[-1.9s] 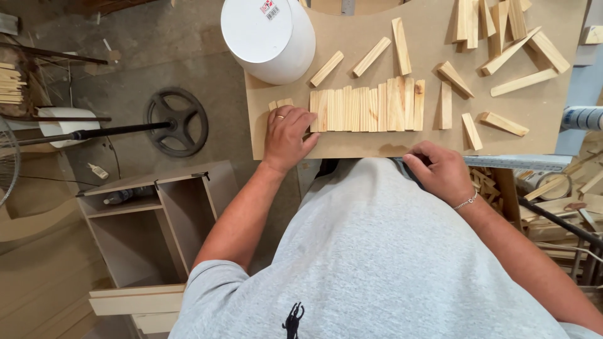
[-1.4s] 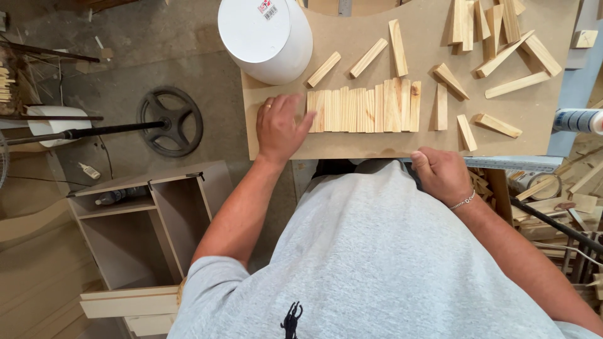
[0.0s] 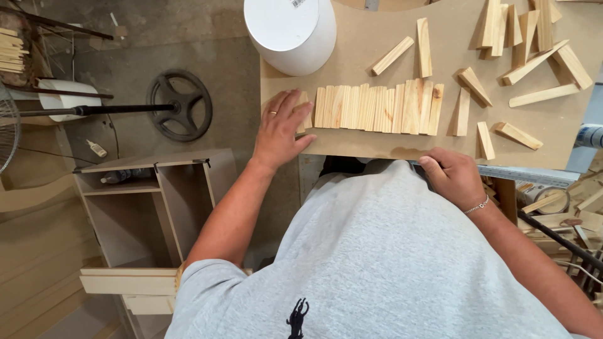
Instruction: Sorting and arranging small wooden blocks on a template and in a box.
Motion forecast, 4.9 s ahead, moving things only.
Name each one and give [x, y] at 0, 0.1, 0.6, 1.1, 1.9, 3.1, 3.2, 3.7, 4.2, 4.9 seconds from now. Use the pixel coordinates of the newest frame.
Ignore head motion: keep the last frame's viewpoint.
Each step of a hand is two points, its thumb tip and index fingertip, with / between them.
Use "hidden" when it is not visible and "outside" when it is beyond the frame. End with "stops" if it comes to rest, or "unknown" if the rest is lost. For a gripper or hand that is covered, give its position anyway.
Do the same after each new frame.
pine wooden block: [304, 109] [307, 109] hidden hidden [316, 94] [396, 93] [396, 94] [393, 106] hidden hidden
small set of wooden strips: hidden hidden hidden hidden hidden hidden hidden [417, 110] [391, 109] [391, 111]
left hand: [311, 137]/[310, 105] [316, 134]/[312, 104] [325, 130]/[322, 107] [324, 131]/[319, 105] [309, 118]/[308, 112] [420, 124]/[413, 123] [421, 124]/[414, 122] [395, 144]/[392, 136] [382, 131]/[381, 116] [390, 133]/[387, 121]
right hand: [423, 156]/[421, 160] [423, 157]/[420, 158] [428, 157]/[420, 150] [388, 165]/[387, 144] [397, 148]/[393, 131] [424, 137]/[426, 122] [425, 137]/[426, 122] [415, 136]/[417, 120] [399, 135]/[398, 122] [394, 153]/[405, 151]

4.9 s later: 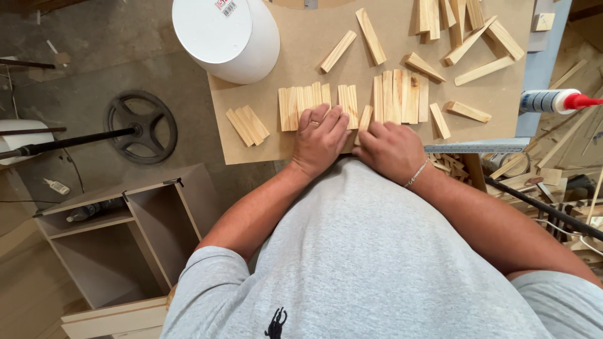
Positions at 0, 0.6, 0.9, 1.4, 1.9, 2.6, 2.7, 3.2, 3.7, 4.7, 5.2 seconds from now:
long pine wooden block: [337, 52] [337, 52] [337, 52] [337, 52] [337, 52] [336, 63] [349, 71] [361, 94] stops
thin wooden block: [364, 123] [392, 149] [363, 123] [335, 105] stops
small set of wooden strips: [348, 105] [369, 102] [372, 96] stops
left hand: [351, 127]/[346, 116] [371, 126]/[365, 114] [323, 120]/[312, 104] [322, 135]/[313, 108] [324, 128]/[317, 110] [321, 127]/[316, 113] [322, 128]/[316, 114] [345, 133]/[340, 112] [363, 126]/[360, 109] [371, 115]/[369, 97] [371, 100]/[359, 72]
right hand: [359, 146]/[369, 142] [393, 167]/[405, 167] [363, 146]/[374, 142] [344, 130]/[340, 106] [340, 127]/[336, 104] [335, 67]/[329, 67] [341, 86]/[335, 89] [393, 122]/[390, 122] [383, 146]/[383, 129] [393, 140]/[392, 128] [454, 118]/[472, 99]

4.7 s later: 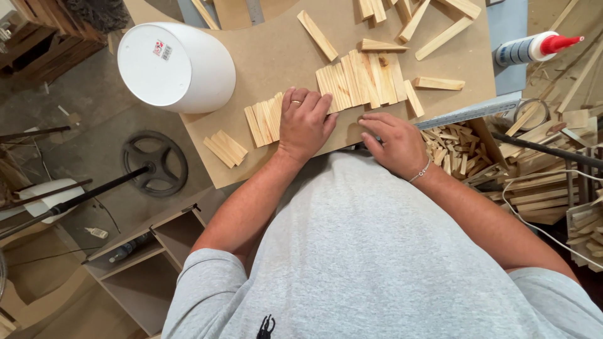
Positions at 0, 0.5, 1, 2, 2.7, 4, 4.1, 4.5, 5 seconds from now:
cardboard box of wooden blocks: [457, 151] [457, 151] [457, 151] [457, 151] [530, 148] [486, 139] [482, 137] [475, 142] [470, 141]
left hand: [336, 114]/[329, 97] [324, 103]/[305, 79] [199, 117]/[217, 108] [409, 152]/[407, 156] [437, 192]/[427, 186] [432, 130]/[437, 109] [431, 129]/[435, 110] [431, 142]/[437, 128] [431, 138]/[430, 134]
right hand: [362, 134]/[358, 122] [415, 99]/[429, 75] [467, 102]/[461, 101] [465, 231]/[454, 237] [468, 169]/[469, 167] [483, 172]/[501, 151] [481, 167]/[493, 155] [454, 158]/[456, 160] [471, 147]/[475, 145]

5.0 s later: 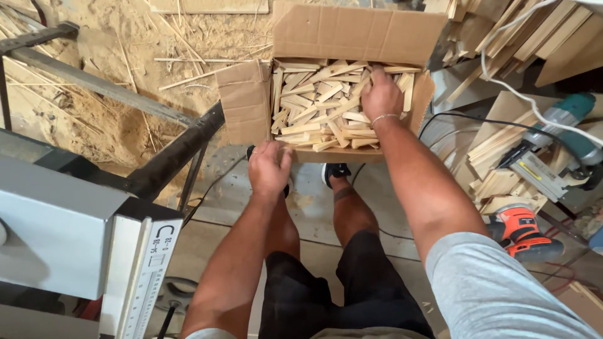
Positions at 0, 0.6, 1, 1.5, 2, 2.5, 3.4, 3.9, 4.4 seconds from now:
bunch of wooden blocks: hidden hidden [335, 126] [300, 142] [275, 143] [262, 146] [266, 154] [267, 157] [285, 155]
left hand: [289, 151]/[283, 146] [296, 157]/[292, 153] [300, 150]/[304, 146] [299, 135]/[301, 133] [286, 138]/[284, 145] [275, 142]/[274, 147] [279, 151]/[277, 157] [281, 155]/[278, 160] [305, 158]/[299, 164]
right hand: [366, 87]/[372, 74] [359, 86]/[363, 77] [333, 119]/[332, 104] [305, 146]/[312, 124] [291, 98]/[291, 71] [321, 122]/[323, 127] [297, 91]/[293, 78] [374, 84]/[373, 82] [325, 139]/[329, 134]

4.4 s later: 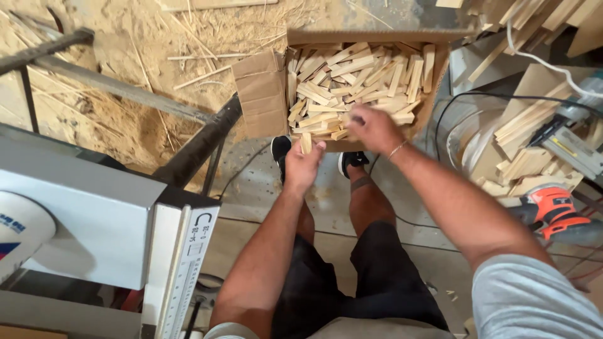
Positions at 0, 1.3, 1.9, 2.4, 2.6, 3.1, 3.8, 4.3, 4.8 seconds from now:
bunch of wooden blocks: [306, 143] [279, 107] [274, 118] [259, 126] [257, 124] [287, 116] [269, 108] [280, 112] [278, 124]
wooden stick block: hidden hidden hidden hidden [343, 88] [321, 102] [287, 114] [290, 116] [290, 128]
left hand: [326, 145]/[320, 152] [290, 111]/[285, 96] [282, 118]/[276, 107] [266, 125]/[262, 112] [264, 121]/[260, 110] [305, 118]/[297, 110] [283, 110]/[271, 102] [294, 120]/[290, 113] [293, 130]/[289, 126]
right hand: [345, 125]/[349, 119] [352, 96]/[351, 102] [328, 90]/[336, 81] [327, 84]/[332, 73] [336, 102]/[342, 92] [334, 105]/[330, 107] [297, 79]/[303, 77] [385, 69]/[388, 76] [313, 84]/[319, 75]

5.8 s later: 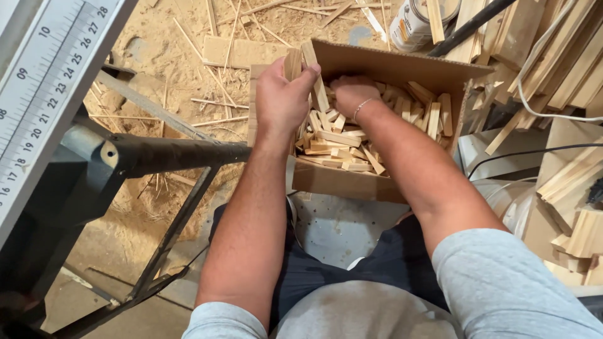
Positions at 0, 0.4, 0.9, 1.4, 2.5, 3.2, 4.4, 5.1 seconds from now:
bunch of wooden blocks: [302, 68] [304, 71] [316, 73] [324, 97] [319, 55] [296, 47] [296, 50] [304, 49]
handful of wooden blocks: hidden [366, 101] [460, 124] [424, 127] hidden hidden hidden hidden
wooden stick block: [315, 75] [315, 86] [324, 83] hidden hidden hidden hidden hidden
left hand: [314, 69]/[312, 79] [315, 74]/[310, 72] [331, 84]/[325, 86] [338, 96]/[333, 105] [322, 54]/[336, 45] [295, 36]/[312, 25] [295, 38]/[313, 28] [306, 37]/[322, 27]
right hand: [338, 103]/[335, 98] [360, 108]/[376, 107] [463, 112]/[444, 110] [417, 126]/[409, 111] [424, 100]/[416, 91] [355, 147]/[352, 132] [359, 100]/[376, 120] [358, 102]/[368, 112]

